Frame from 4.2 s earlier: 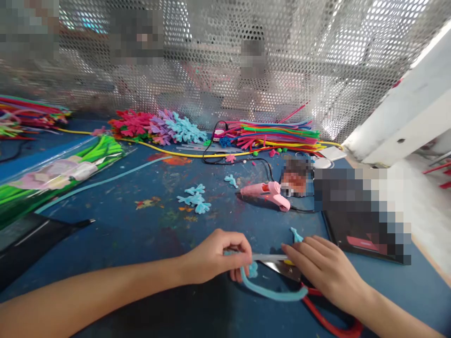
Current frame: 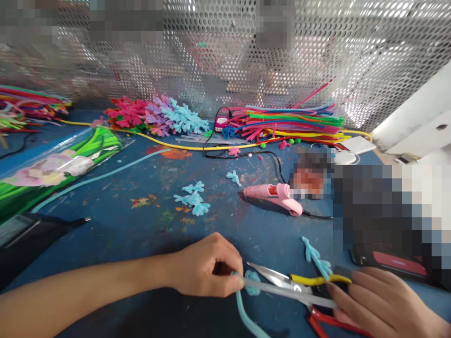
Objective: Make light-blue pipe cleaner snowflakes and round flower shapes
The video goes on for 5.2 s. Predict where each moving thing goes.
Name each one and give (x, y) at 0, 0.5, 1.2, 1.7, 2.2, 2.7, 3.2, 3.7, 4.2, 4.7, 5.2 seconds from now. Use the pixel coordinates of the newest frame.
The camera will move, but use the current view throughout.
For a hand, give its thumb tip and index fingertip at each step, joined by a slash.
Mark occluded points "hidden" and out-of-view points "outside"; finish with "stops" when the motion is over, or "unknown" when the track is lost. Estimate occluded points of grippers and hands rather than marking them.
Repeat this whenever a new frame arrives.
light-blue pipe cleaner: (240, 304) (245, 312) (236, 256) (240, 250) (223, 258) (228, 235) (235, 230) (234, 238) (236, 254) (231, 272) (228, 284)
translucent glue stick: (292, 294) (295, 290) (305, 247) (290, 228) (267, 236) (314, 247) stops
left hand: (240, 287)/(231, 296) (242, 283)/(234, 294) (236, 218)/(246, 237) (238, 233)/(246, 227) (233, 235)/(235, 224) (227, 240)/(224, 231) (226, 230)/(234, 225) (227, 236)/(232, 239) (227, 250)/(232, 251) (217, 267)/(228, 268) (223, 271)/(232, 268)
right hand: (343, 312)/(327, 295) (345, 306)/(329, 292) (347, 267)/(337, 252) (340, 263)/(318, 240) (278, 270)/(265, 254) (232, 241)/(230, 236) (241, 238)/(234, 231) (241, 241)/(234, 240) (239, 247)/(238, 253) (233, 262)/(235, 266) (231, 276)/(231, 272)

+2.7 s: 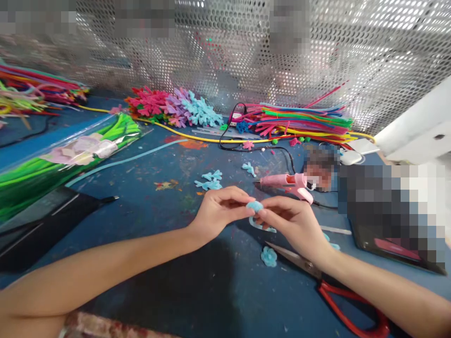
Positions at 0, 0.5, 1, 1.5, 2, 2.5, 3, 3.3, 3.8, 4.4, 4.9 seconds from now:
light-blue pipe cleaner: (255, 209) (261, 206) (262, 211) (265, 223) (261, 237) (258, 247) (255, 242) (260, 208) (261, 209) (256, 229) (254, 219)
left hand: (254, 213)/(253, 206) (254, 205)/(260, 202) (256, 209)/(258, 213) (257, 219)/(260, 222) (249, 233)/(260, 232) (252, 238)/(261, 234) (251, 237)/(263, 238) (251, 205)/(251, 208) (248, 203)/(244, 207) (254, 227)/(257, 216) (254, 225)/(258, 217)
right hand: (260, 213)/(255, 212) (267, 212)/(261, 206) (269, 213)/(262, 213) (268, 217)/(265, 223) (263, 229)/(262, 235) (261, 240)/(258, 240) (259, 235)/(261, 224) (264, 210)/(264, 211) (274, 197)/(276, 205) (259, 224)/(261, 215) (262, 218)/(259, 211)

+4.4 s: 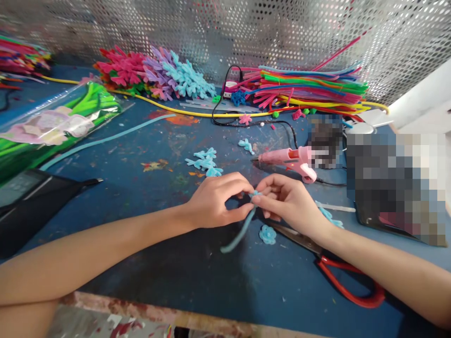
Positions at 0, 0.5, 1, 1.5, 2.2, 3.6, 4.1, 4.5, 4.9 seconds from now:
light-blue pipe cleaner: (252, 208) (250, 198) (252, 200) (257, 195) (251, 205) (251, 202) (250, 208) (244, 214) (250, 215)
left hand: (250, 207)/(254, 195) (249, 205)/(254, 196) (249, 204)/(254, 198) (250, 196)/(256, 192) (252, 199)/(246, 203) (256, 199)/(256, 200) (256, 199)/(253, 203) (250, 199)/(247, 204) (255, 206)/(259, 206)
right hand: (255, 204)/(258, 194) (258, 197)/(255, 190) (255, 204)/(254, 196) (258, 201)/(260, 194) (255, 211)/(258, 200) (260, 197)/(261, 199) (261, 203)/(262, 201) (264, 212)/(253, 208) (266, 213)/(257, 214)

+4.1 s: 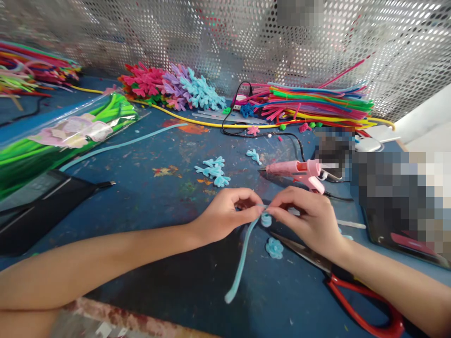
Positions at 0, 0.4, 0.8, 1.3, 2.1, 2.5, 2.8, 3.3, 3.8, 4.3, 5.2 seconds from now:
light-blue pipe cleaner: (259, 219) (253, 224) (258, 226) (265, 225) (265, 224) (264, 224) (269, 215) (267, 225) (270, 220) (274, 212) (271, 217)
left hand: (265, 209)/(262, 214) (259, 209)/(256, 215) (264, 217)/(267, 217) (267, 215)/(266, 218) (266, 215)/(267, 218) (265, 209)/(264, 214) (264, 204)/(264, 207) (268, 214)/(272, 210) (264, 213)/(265, 219) (264, 210)/(265, 214) (266, 214)/(269, 215)
right hand: (271, 214)/(272, 212) (274, 223)/(262, 219) (276, 224)/(266, 225) (275, 219)/(274, 219) (277, 216)/(272, 216) (277, 219)/(273, 223) (271, 210)/(270, 215) (277, 218)/(272, 221) (278, 215)/(276, 218) (283, 218)/(278, 220) (279, 216)/(274, 219)

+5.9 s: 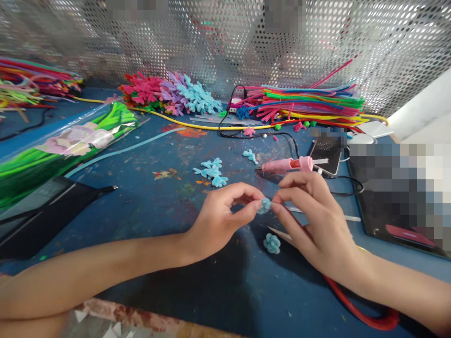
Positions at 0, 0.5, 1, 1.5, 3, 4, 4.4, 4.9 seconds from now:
light-blue pipe cleaner: (264, 206) (264, 209) (269, 209) (272, 205) (267, 206) (269, 208) (263, 216) (265, 218)
left hand: (261, 203)/(264, 203) (266, 204)/(264, 198) (263, 205)/(263, 197) (261, 202)/(258, 198) (255, 196)/(253, 190) (259, 200)/(252, 192) (261, 207)/(250, 194) (261, 210)/(251, 201)
right hand: (279, 209)/(274, 207) (271, 204)/(272, 209) (287, 215)/(276, 209) (323, 210)/(287, 212) (280, 190)/(279, 185) (279, 192)/(277, 188) (273, 215)/(275, 224) (269, 212)/(271, 221)

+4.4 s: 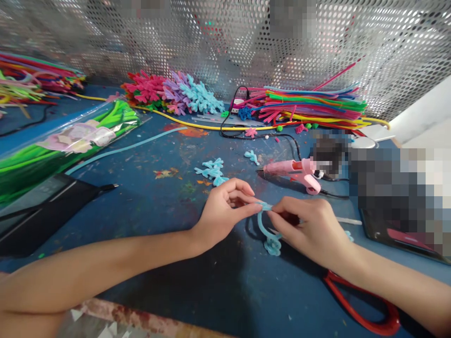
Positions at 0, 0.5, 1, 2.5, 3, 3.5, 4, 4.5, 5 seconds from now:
light-blue pipe cleaner: (264, 217) (267, 219) (269, 225) (263, 218) (257, 219) (258, 222) (259, 221) (259, 214) (261, 218)
left hand: (263, 208)/(252, 195) (263, 211)/(253, 202) (262, 213)/(250, 199) (259, 204)/(244, 191) (261, 207)/(246, 195) (266, 218)/(252, 200) (269, 220)/(257, 205) (267, 214)/(252, 204) (265, 216)/(254, 208)
right hand: (275, 216)/(276, 225) (271, 214)/(272, 223) (267, 217)/(271, 225) (278, 243)/(277, 242) (279, 248)/(262, 235) (274, 227)/(262, 213) (274, 218)/(268, 217) (277, 206)/(268, 202) (273, 228)/(267, 220)

